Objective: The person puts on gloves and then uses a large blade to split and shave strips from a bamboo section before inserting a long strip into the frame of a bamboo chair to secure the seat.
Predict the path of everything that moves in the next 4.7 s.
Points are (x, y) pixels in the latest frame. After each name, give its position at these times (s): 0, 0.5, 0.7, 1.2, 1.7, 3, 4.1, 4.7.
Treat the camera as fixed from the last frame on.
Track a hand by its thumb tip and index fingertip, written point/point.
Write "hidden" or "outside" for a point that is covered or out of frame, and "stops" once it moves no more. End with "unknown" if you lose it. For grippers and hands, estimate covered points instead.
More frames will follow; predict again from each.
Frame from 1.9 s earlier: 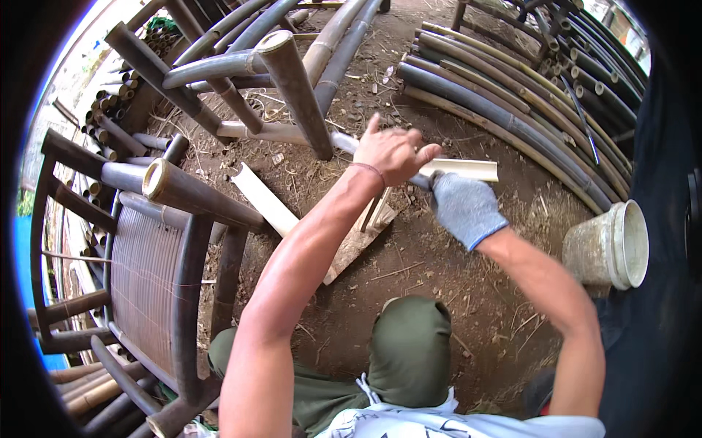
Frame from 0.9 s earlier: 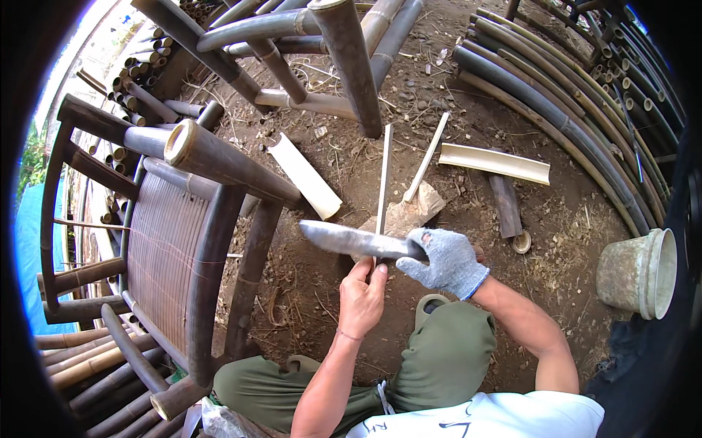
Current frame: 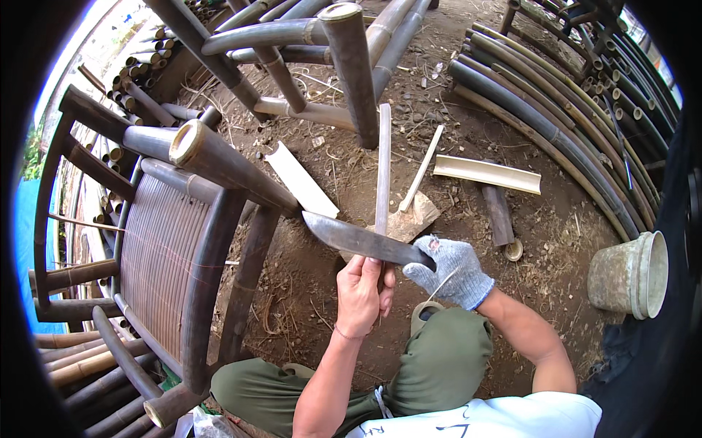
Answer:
machete: (386, 249) (451, 160) (452, 164) (444, 173) (393, 204) (482, 185) (529, 213) (503, 215)
flat bamboo strip with dark outer skin: (382, 208) (414, 255) (313, 238) (403, 278) (385, 246) (428, 251) (456, 244) (414, 307)
left hand: (373, 256)/(388, 253) (384, 328)/(393, 304) (358, 277)/(357, 263) (394, 294)/(404, 277) (380, 299)/(380, 281) (394, 312)/(400, 303) (431, 278)/(433, 237) (451, 276)/(456, 259)
right hand: (408, 268)/(421, 250) (459, 171)/(471, 189) (452, 198)/(450, 212) (423, 192)/(425, 207) (411, 227)/(432, 223) (449, 212)/(439, 210) (497, 223)/(491, 226) (468, 245)/(461, 243)

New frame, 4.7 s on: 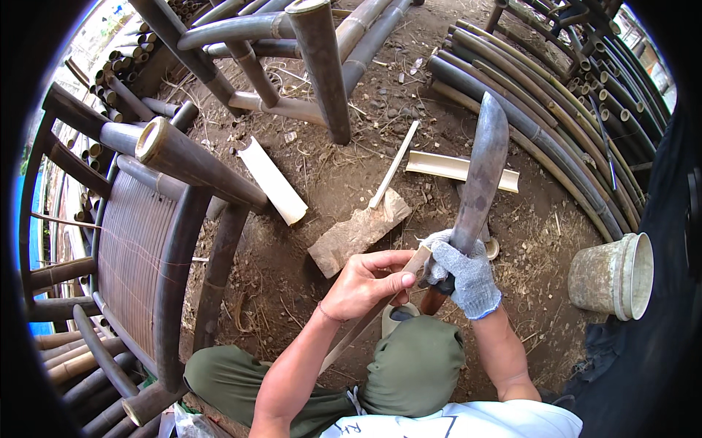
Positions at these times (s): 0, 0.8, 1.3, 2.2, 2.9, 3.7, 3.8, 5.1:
machete: (473, 214) (471, 239) (448, 204) (393, 224) (413, 223) (363, 225) (363, 223) (322, 239)
flat bamboo strip with dark outer skin: (375, 309) (342, 223) (377, 231) (370, 238) (363, 234) (356, 229) (355, 228) (348, 232)
left hand: (414, 278)/(421, 259) (356, 210)/(358, 189) (393, 224)/(380, 209) (388, 241)/(378, 224) (467, 140)/(439, 132) (352, 217)/(358, 249) (350, 220)/(357, 251) (319, 231)/(330, 275)
right hand: (435, 245)/(428, 243) (470, 271)/(470, 252) (453, 261)/(454, 233) (416, 286)/(424, 259) (408, 245)/(422, 232) (378, 260)/(395, 253) (378, 260)/(393, 252) (372, 246)/(374, 246)

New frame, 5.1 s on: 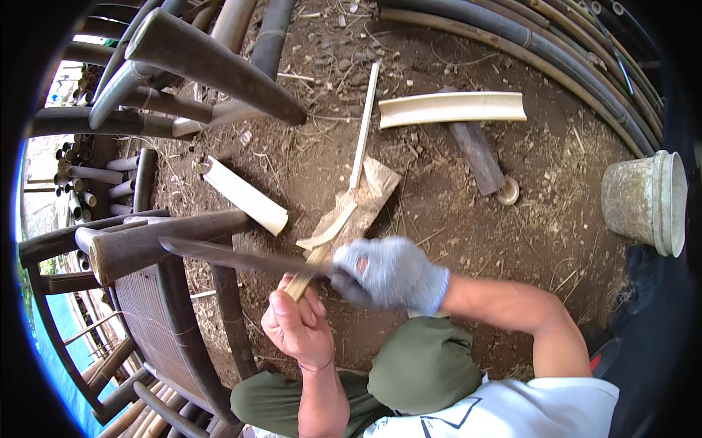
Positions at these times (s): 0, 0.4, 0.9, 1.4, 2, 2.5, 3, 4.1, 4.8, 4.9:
machete: (296, 266) (331, 237) (362, 210) (374, 205) (329, 258) (359, 222) (340, 253) (353, 248) (353, 224) (345, 284)
flat bamboo strip with dark outer skin: (306, 274) (312, 264) (317, 252) (322, 264) (323, 269) (322, 266) (327, 268) (336, 228) (337, 259) (337, 251)
thin curved bamboo sliver: (331, 228) (332, 224) (375, 129) (402, 99) (376, 104) stops
left hand: (267, 296)/(304, 325) (273, 303)/(309, 328) (275, 300)/(312, 329) (279, 312)/(314, 336) (279, 330)/(320, 341) (274, 327)/(318, 340) (283, 324)/(322, 337) (351, 298)/(353, 283) (345, 332)/(357, 313) (343, 319)/(355, 298)
right hand: (355, 254)/(359, 249) (360, 256)/(369, 246) (381, 229)/(389, 222) (390, 230)/(401, 223) (373, 260)/(382, 252) (378, 243)/(388, 236) (375, 256)/(382, 246) (380, 270)/(380, 239) (378, 247)/(405, 226) (370, 289)/(393, 260)

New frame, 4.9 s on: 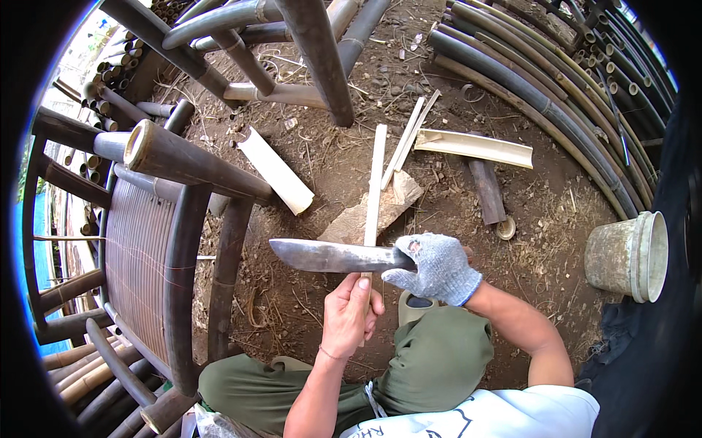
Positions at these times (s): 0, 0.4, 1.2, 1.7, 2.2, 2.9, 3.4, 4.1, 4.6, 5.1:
machete: (367, 258) (445, 161) (368, 263) (371, 257) (476, 145) (432, 155) (398, 177) (442, 210) (428, 245) (427, 229)
flat bamboo strip with dark outer skin: (372, 224) (313, 259) (364, 244) (367, 250) (302, 269) (85, 221) (99, 219) (100, 215) (83, 224) (334, 196)
left hand: (362, 287)/(373, 275) (348, 293)/(349, 280) (367, 293)/(366, 278) (361, 290)/(371, 274) (278, 334)/(279, 296) (90, 197)/(89, 213) (105, 192)/(105, 208) (102, 209)/(102, 215) (55, 178)/(58, 175) (332, 199)/(337, 195)
right hand: (393, 265)/(414, 247) (443, 186)/(440, 201) (388, 271)/(408, 251) (398, 266)/(418, 246) (477, 155)/(472, 177) (456, 165)/(455, 187) (429, 187)/(426, 211) (436, 212)/(436, 224) (428, 275)/(439, 253) (420, 261)/(430, 260)

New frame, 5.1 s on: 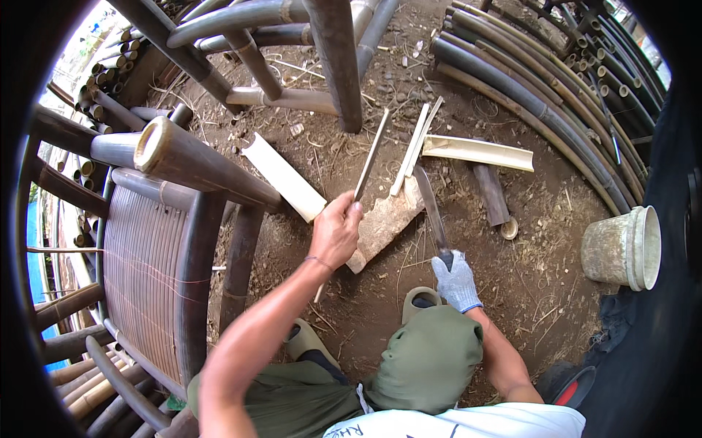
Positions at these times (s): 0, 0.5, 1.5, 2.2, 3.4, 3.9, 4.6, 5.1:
machete: (439, 232) (410, 208) (397, 201) (398, 204) (351, 212) stops
flat bamboo strip with dark outer skin: (354, 203) (384, 227) (385, 216) (271, 55) (91, 247) (79, 247) (82, 246) (91, 249)
left hand: (353, 205)/(357, 201) (381, 252)/(381, 258) (380, 246)/(377, 248) (249, 129)/(254, 95) (101, 224)/(100, 237) (82, 225)/(82, 225) (82, 209)/(88, 226) (115, 226)/(93, 219)
right hand: (433, 263)/(442, 262) (411, 235)/(422, 222) (401, 232)/(415, 228) (409, 236)/(418, 229) (140, 170)/(133, 142) (138, 170)/(132, 146) (142, 170)/(136, 146) (143, 160)/(142, 146)

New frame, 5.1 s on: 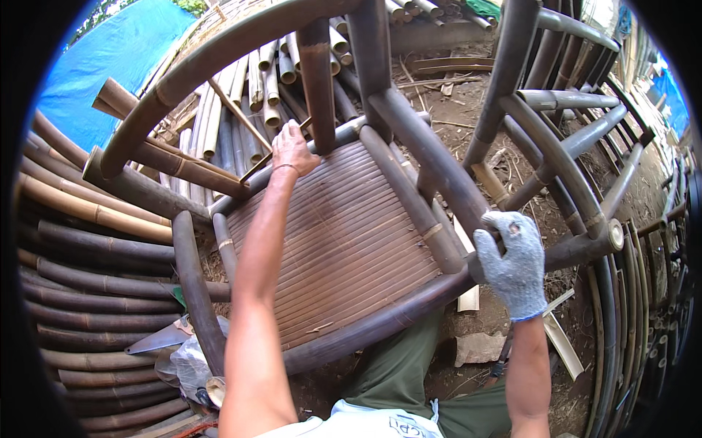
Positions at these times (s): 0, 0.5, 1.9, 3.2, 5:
machete: (505, 353) (505, 353) (271, 192) (324, 172) (364, 232)
left hand: (314, 158)/(294, 126) (259, 176)/(244, 159) (260, 221)/(250, 210) (275, 204)/(265, 177) (259, 164)/(264, 151)
right hand: (486, 235)/(493, 223) (572, 307)/(584, 307) (281, 218)/(300, 216) (337, 200)/(356, 199) (353, 99)/(364, 98)

